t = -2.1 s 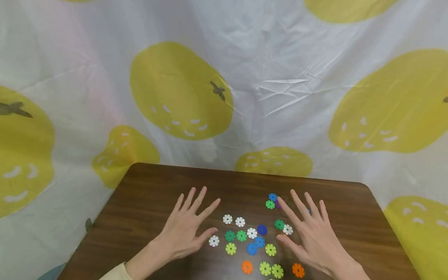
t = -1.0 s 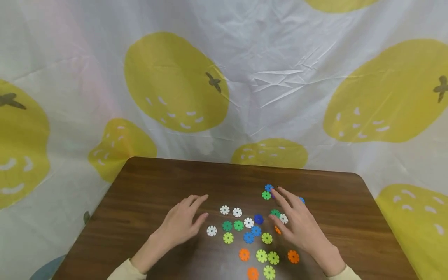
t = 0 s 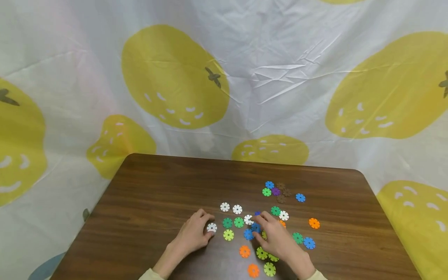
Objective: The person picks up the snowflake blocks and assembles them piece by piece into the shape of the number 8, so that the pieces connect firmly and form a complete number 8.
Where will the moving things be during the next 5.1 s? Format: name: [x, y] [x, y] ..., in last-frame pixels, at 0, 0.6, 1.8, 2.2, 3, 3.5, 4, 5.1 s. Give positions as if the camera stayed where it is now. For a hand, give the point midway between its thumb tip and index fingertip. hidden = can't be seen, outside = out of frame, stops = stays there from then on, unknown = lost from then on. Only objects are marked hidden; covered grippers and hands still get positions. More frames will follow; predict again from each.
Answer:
white snowflake block: [211, 227] [211, 228] [215, 229] [222, 226] [226, 227] [226, 228] [224, 230] [221, 224]
white snowflake block: [249, 219] [249, 219] [248, 220] [243, 221] [234, 222] [232, 225] [229, 228] [230, 224]
left hand: [217, 221] [216, 224] [218, 224] [224, 219] [228, 219] [229, 221] [226, 222] [226, 218]
right hand: [252, 222] [250, 229] [249, 216] [246, 215] [240, 217] [239, 220] [235, 221] [242, 204]

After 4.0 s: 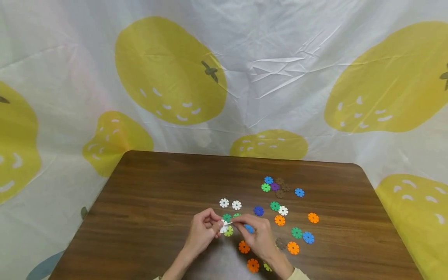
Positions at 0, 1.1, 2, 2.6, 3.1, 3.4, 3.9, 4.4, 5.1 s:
white snowflake block: [223, 226] [220, 221] [217, 220] [218, 221] [219, 218] [219, 218] [218, 220] stops
white snowflake block: [228, 224] [229, 220] [225, 218] [224, 214] [225, 213] [224, 211] [225, 215] stops
white snowflake block: [237, 205] [237, 205] [238, 214] [236, 218] [231, 220] [229, 221] [233, 216] [237, 218] [234, 217]
right hand: [234, 218] [241, 200] [241, 208] [240, 212] [236, 215] [235, 217] [238, 213] [242, 213] [238, 211]

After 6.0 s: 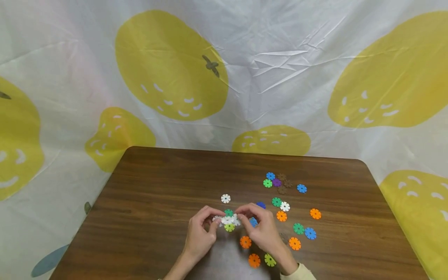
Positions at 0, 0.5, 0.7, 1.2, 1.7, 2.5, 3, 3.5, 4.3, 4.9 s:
white snowflake block: [218, 221] [218, 220] [219, 219] [218, 209] [209, 206] [205, 204] [205, 202] [205, 201] [214, 195] [213, 194]
white snowflake block: [227, 220] [228, 220] [228, 220] [227, 213] [216, 212] [211, 212] [210, 209] [211, 207] [215, 203] [212, 202]
white snowflake block: [236, 220] [237, 220] [237, 220] [234, 217] [222, 218] [216, 218] [216, 215] [217, 214] [217, 211] [212, 211]
dark green snowflake block: [229, 212] [229, 212] [229, 212] [229, 212] [229, 212] [227, 215] [225, 211] [225, 214] [224, 215] [218, 219]
left hand: [225, 214] [226, 213] [226, 210] [229, 211] [221, 209] [215, 211] [215, 208] [217, 208] [222, 208] [216, 207]
right hand: [238, 210] [239, 210] [240, 210] [238, 208] [232, 202] [231, 210] [230, 206] [231, 210] [228, 211] [241, 209]

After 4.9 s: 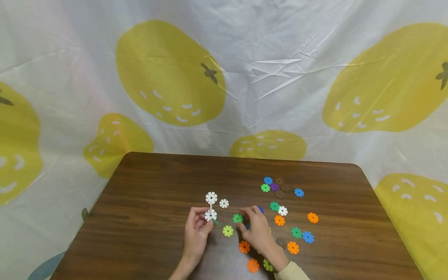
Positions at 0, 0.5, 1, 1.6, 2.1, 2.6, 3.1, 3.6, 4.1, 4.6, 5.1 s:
white snowflake block: [211, 198] [209, 200] [205, 199] [205, 198] [207, 199] [213, 200] [221, 189] [219, 188] [223, 189] [226, 190] [230, 190]
white snowflake block: [211, 206] [210, 209] [208, 207] [208, 206] [209, 207] [215, 207] [220, 198] [216, 196] [219, 196] [222, 196] [225, 196]
white snowflake block: [211, 215] [211, 217] [210, 215] [210, 213] [212, 215] [217, 216] [218, 207] [213, 205] [215, 204] [217, 203] [220, 203]
dark green snowflake block: [216, 222] [218, 225] [217, 221] [217, 220] [219, 221] [223, 222] [224, 214] [216, 213] [215, 212] [217, 211] [221, 212]
green snowflake block: [237, 219] [237, 218] [233, 222] [229, 224] [228, 225] [228, 226] [229, 221] [221, 220] [218, 221] [219, 221] [222, 221]
lime snowflake block: [268, 230] [268, 230] [268, 230] [268, 230] [268, 230] [268, 230] [268, 230] [268, 230] [268, 230] [264, 228] [241, 227]
left hand: [215, 211] [213, 210] [212, 209] [213, 208] [215, 211] [218, 213] [226, 212] [221, 214] [219, 213] [221, 213] [223, 213]
right hand: [240, 213] [240, 214] [237, 216] [232, 218] [231, 219] [233, 221] [234, 216] [242, 218] [262, 225] [266, 226] [245, 223]

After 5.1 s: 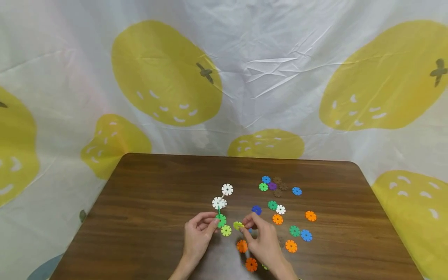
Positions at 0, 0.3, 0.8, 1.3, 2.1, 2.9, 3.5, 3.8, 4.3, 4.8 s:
white snowflake block: [227, 190] [226, 189] [229, 191] [225, 188] [216, 182] [214, 183] [213, 183] [214, 184] [217, 185] [226, 188]
white snowflake block: [223, 196] [221, 196] [224, 198] [220, 194] [210, 188] [208, 189] [207, 190] [208, 190] [212, 190] [219, 194]
white snowflake block: [218, 203] [217, 202] [219, 204] [215, 201] [204, 195] [203, 196] [201, 196] [202, 196] [205, 196] [212, 200]
dark green snowflake block: [219, 212] [219, 211] [221, 213] [216, 210] [204, 203] [203, 205] [202, 205] [202, 206] [205, 206] [212, 208]
green snowflake block: [221, 220] [221, 220] [222, 222] [218, 218] [205, 212] [205, 213] [204, 212] [203, 213] [206, 214] [212, 216]
lime snowflake block: [239, 226] [231, 225] [228, 228] [223, 224] [211, 219] [211, 219] [210, 220] [210, 220] [212, 221] [217, 223]
lime snowflake block: [226, 230] [226, 230] [226, 230] [226, 230] [226, 230] [219, 234] [218, 228] [217, 228] [220, 231] [221, 229]
left hand: [221, 213] [221, 213] [223, 216] [218, 213] [207, 206] [207, 207] [206, 207] [206, 207] [208, 208] [213, 213]
right hand: [243, 222] [236, 222] [234, 224] [228, 221] [231, 227] [225, 229] [224, 221] stops

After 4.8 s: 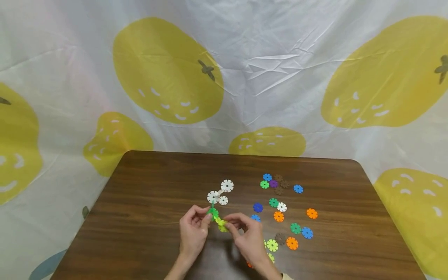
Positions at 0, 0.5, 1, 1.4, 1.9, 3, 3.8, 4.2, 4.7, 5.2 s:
white snowflake block: [227, 186] [235, 181] [240, 182] [239, 183] [239, 184] [243, 186] [241, 181] [242, 182] [245, 185] [245, 186]
white snowflake block: [220, 191] [228, 186] [232, 185] [231, 185] [231, 186] [236, 187] [233, 183] [233, 183] [237, 186] [236, 186]
white snowflake block: [213, 197] [221, 190] [223, 187] [223, 187] [223, 187] [229, 188] [225, 184] [225, 185] stops
dark green snowflake block: [213, 205] [218, 199] [219, 196] [218, 194] [218, 194] [224, 195] [220, 191] [220, 193] stops
green snowflake block: [214, 213] [217, 207] [217, 203] [214, 202] [214, 202] [219, 202] [216, 197] [216, 199] stops
lime snowflake block: [218, 220] [221, 215] [220, 211] [217, 210] [217, 210] [221, 211] [218, 206] [218, 208] stops
lime snowflake block: [223, 226] [225, 222] [224, 219] [219, 218] stops
orange snowflake block: hidden [243, 243] [243, 243] [243, 243] [243, 243] [230, 223] [228, 220] [229, 221] stops
lime snowflake block: [262, 243] [262, 243] [262, 243] [262, 243] [262, 243] [262, 243] [262, 243] [262, 243] [253, 236] [239, 227]
left hand: [214, 210] [221, 208] [225, 214] stops
right hand: [227, 217] [230, 214] [240, 214] [259, 233] [244, 238] [231, 218] [243, 221] [262, 240] [258, 233] [244, 224]

